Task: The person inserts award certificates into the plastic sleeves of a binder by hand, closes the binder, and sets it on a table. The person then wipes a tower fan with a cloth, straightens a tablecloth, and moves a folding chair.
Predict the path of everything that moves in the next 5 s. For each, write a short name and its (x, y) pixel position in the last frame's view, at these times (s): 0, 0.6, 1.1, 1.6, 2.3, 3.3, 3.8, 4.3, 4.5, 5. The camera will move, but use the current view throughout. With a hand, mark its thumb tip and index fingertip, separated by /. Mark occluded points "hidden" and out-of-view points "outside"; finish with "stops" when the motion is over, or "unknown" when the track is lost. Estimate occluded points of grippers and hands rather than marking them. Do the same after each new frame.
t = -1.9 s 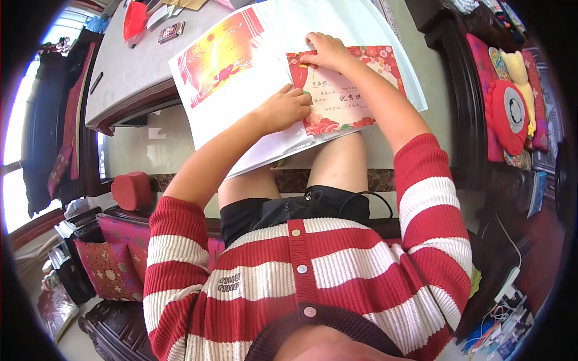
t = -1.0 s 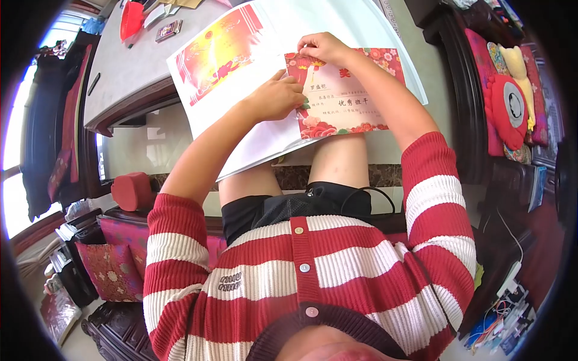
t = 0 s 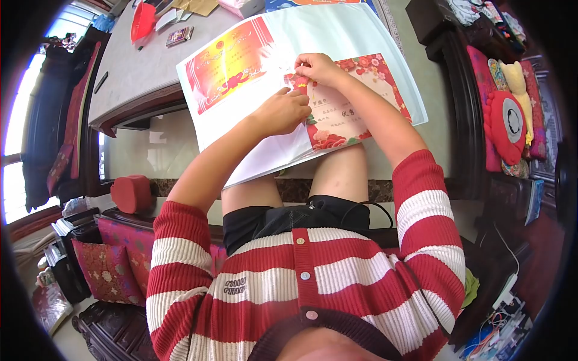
blue astronaut folder with clear sleeves: (293, 79) (291, 92) (289, 87) (276, 82) (336, 67) (396, 74) (418, 73) (393, 73) (370, 54) (350, 55)
red floral award certificate: (346, 101) (341, 104) (341, 101) (344, 101) (332, 104) (333, 105) (339, 81) (325, 83) (307, 85) (304, 91)
pink floral award certificate: hidden hidden hidden hidden hidden hidden (430, 306) (425, 301) (441, 299) (490, 255)
left hand: (301, 118)/(299, 116) (300, 154)/(307, 130) (204, 146)/(207, 148) (190, 141)/(190, 130) (240, 116)/(245, 109) (283, 107)/(275, 96) (405, 109)/(407, 88) (415, 122)/(416, 110) (411, 117)/(410, 106) (412, 117)/(412, 114)
right hand: (298, 70)/(297, 70) (287, 71)/(289, 65) (384, 93)/(400, 86) (385, 88)/(384, 88) (382, 90)/(380, 79) (452, 133)/(454, 123) (446, 319)/(443, 324) (442, 322)/(446, 315) (456, 320)/(460, 315) (515, 278)/(519, 270)

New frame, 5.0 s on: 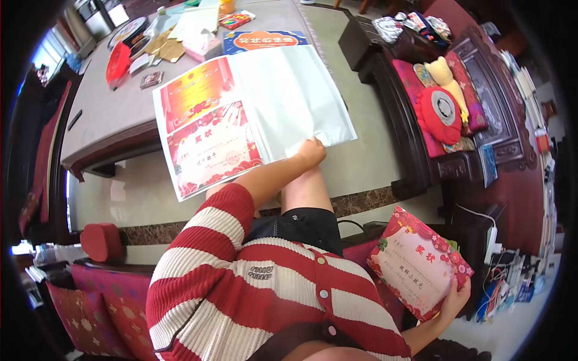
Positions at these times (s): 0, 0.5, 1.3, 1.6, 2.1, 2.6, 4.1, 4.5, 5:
blue astronaut folder with clear sleeves: (248, 108) (245, 117) (264, 130) (263, 133) (253, 123) (246, 123) (252, 120) stops
red floral award certificate: (214, 150) (220, 162) (220, 162) (220, 162) (218, 160) (228, 157) stops
pink floral award certificate: (418, 264) (424, 254) (418, 244) (418, 234) (362, 103) (269, 120) (288, 71) (288, 77) (283, 66)
left hand: (316, 152)/(315, 149) (289, 123)/(290, 126) (198, 136)/(175, 134) (213, 145)/(200, 137) (165, 149)/(153, 139) (235, 139)/(241, 133) (227, 83)/(214, 78) (227, 82)/(216, 76) (232, 87)/(221, 77)
right hand: (456, 278)/(459, 270) (459, 265)/(461, 258) (458, 246)/(459, 239) (462, 238)/(466, 228) (420, 90)/(428, 77) (248, 142)/(244, 132) (328, 83)/(328, 80) (323, 86)/(321, 84) (316, 81)/(315, 80)

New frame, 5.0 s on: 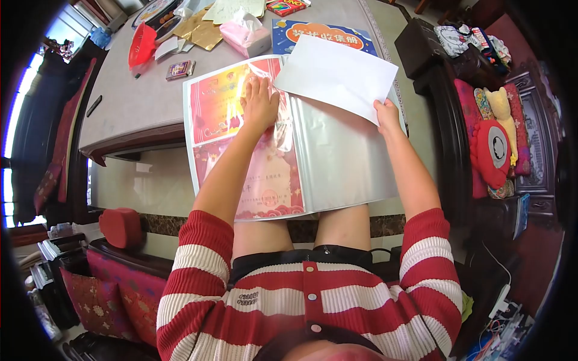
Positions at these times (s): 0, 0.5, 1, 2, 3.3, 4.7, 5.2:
pink floral award certificate: (338, 76) (353, 87) (351, 87) (358, 85) (333, 90) (279, 91) (281, 90)
left hand: (276, 95)/(264, 80) (289, 98)/(276, 97) (284, 91)/(281, 97) (287, 95)/(282, 98) (275, 75)/(263, 62) (196, 106)/(177, 109) (190, 140)/(193, 140)
right hand: (375, 100)/(373, 98) (388, 113)/(388, 110) (389, 110)/(386, 109) (397, 112)/(396, 109) (374, 104)/(370, 97) (319, 89)/(316, 84) (323, 89)/(322, 83)

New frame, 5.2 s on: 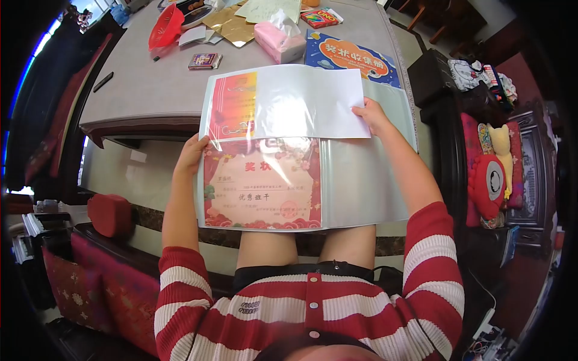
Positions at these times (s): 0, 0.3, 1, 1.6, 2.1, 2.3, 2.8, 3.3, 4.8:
blue astronaut folder with clear sleeves: (321, 146) (318, 145) (319, 145) (316, 143) (311, 142) (313, 142) (336, 163) (413, 168) hidden
pink floral award certificate: (310, 102) (295, 101) (287, 104) (281, 104) (260, 106) (256, 107) (275, 85) hidden hidden
left hand: (209, 136)/(211, 137) (201, 134)/(206, 131) (204, 142)/(209, 137) (207, 147)/(209, 135) (205, 146)/(207, 135) (205, 145)/(206, 134) (210, 108)/(218, 92) (346, 193)/(343, 191) (545, 270)/(546, 265)
right hand: (352, 108)/(351, 103) (335, 106)/(334, 101) (317, 108)/(313, 89) (334, 96)/(338, 85) (315, 96)/(313, 85) (306, 96)/(304, 87) (304, 253)/(318, 211) (420, 210)/(421, 202) unknown

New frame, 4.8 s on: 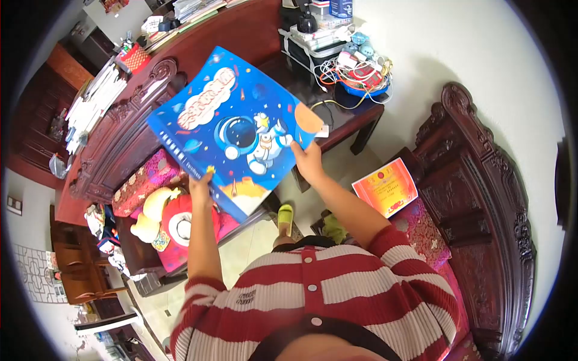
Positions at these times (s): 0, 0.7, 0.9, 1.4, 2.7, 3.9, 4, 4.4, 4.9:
blue astronaut folder with clear sleeves: (235, 131) (272, 86) (274, 87) (283, 103) hidden hidden hidden hidden hidden
orange and yellow award certificate: (386, 188) (386, 188) (386, 188) (386, 188) (272, 353) (220, 289) (221, 283) (222, 262) (214, 277)
blue certificate ring binder with orange title: (221, 351) (221, 351) (221, 351) (221, 351) (221, 351) (221, 351) (221, 351) outside outside
left hand: (211, 173)/(205, 162) (253, 101)/(251, 96) (257, 101)/(251, 101) (338, 170)/(341, 161) outside (266, 341)/(261, 338) (268, 341)/(263, 338) (261, 351)/(254, 350) outside
right hand: (294, 142)/(294, 133) (339, 153)/(347, 152) (356, 197)/(360, 201) (345, 286)/(345, 285) outside (199, 323)/(199, 322) (199, 318)/(199, 317) (197, 290)/(198, 290) (189, 290)/(189, 289)

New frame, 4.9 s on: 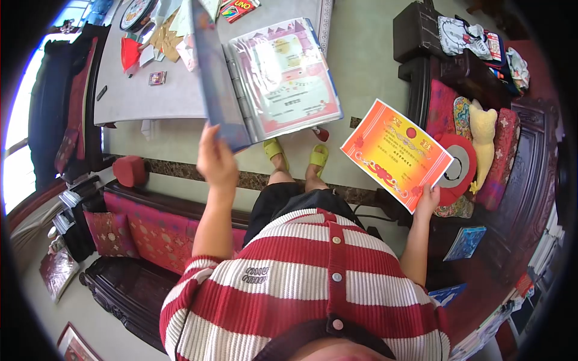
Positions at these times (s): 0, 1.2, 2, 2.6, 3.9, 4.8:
orange and yellow award certificate: (396, 154) (413, 129) (419, 100) (414, 91) stops
blue certificate ring binder with orange title: (257, 79) (242, 84) (256, 84) (248, 82) (252, 86) (251, 80)
left hand: (218, 140)/(214, 128) (261, 108)/(248, 96) (250, 104)/(249, 105) (340, 104)/(319, 87) (335, 107)/(312, 91) (320, 104)/(296, 87)
right hand: (428, 183)/(427, 179) (396, 161)/(396, 160) (416, 125)/(414, 122) (410, 116)/(409, 115) stops

